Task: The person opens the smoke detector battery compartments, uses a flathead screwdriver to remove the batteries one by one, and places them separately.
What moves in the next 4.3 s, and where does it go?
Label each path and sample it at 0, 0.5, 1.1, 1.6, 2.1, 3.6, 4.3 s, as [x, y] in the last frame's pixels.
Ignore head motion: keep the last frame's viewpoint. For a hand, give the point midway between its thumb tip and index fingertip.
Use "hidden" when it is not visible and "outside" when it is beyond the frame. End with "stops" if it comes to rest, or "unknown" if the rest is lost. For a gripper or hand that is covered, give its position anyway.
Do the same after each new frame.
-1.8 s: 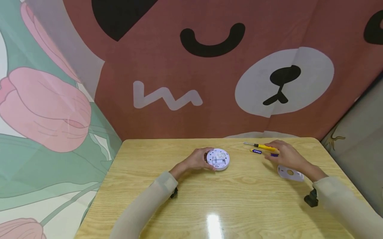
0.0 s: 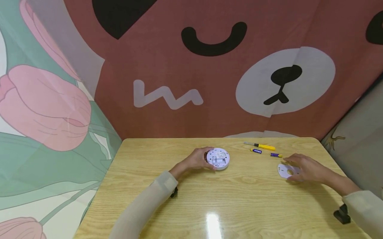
white smoke detector cover plate: [289, 172] [289, 172] [289, 170] [286, 169] [281, 167] [255, 158] [242, 156]
right hand: [287, 171] [288, 174] [287, 174] [285, 171] [281, 170] [256, 161] [244, 159]

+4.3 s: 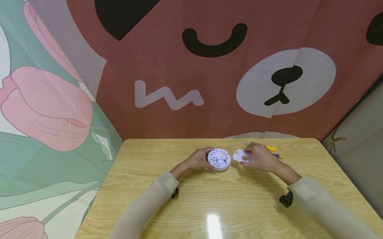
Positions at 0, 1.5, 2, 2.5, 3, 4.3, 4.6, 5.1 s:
white smoke detector cover plate: [242, 157] [221, 153] [220, 154] [218, 155] [218, 156] [220, 158] stops
right hand: [245, 159] [225, 157] [223, 159] [221, 160] [221, 158] [229, 156] stops

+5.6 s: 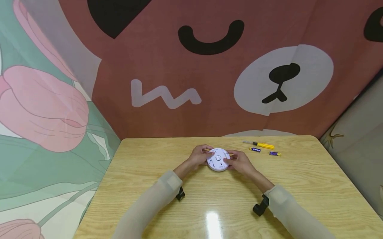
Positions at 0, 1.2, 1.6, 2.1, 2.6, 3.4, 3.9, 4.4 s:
white round smoke detector: [218, 161] [218, 160] [219, 159] [219, 154] [221, 151] [220, 148] [218, 149] [215, 151]
right hand: [225, 157] [224, 156] [225, 154] [227, 146] [226, 149] [225, 147] [224, 150] [220, 152]

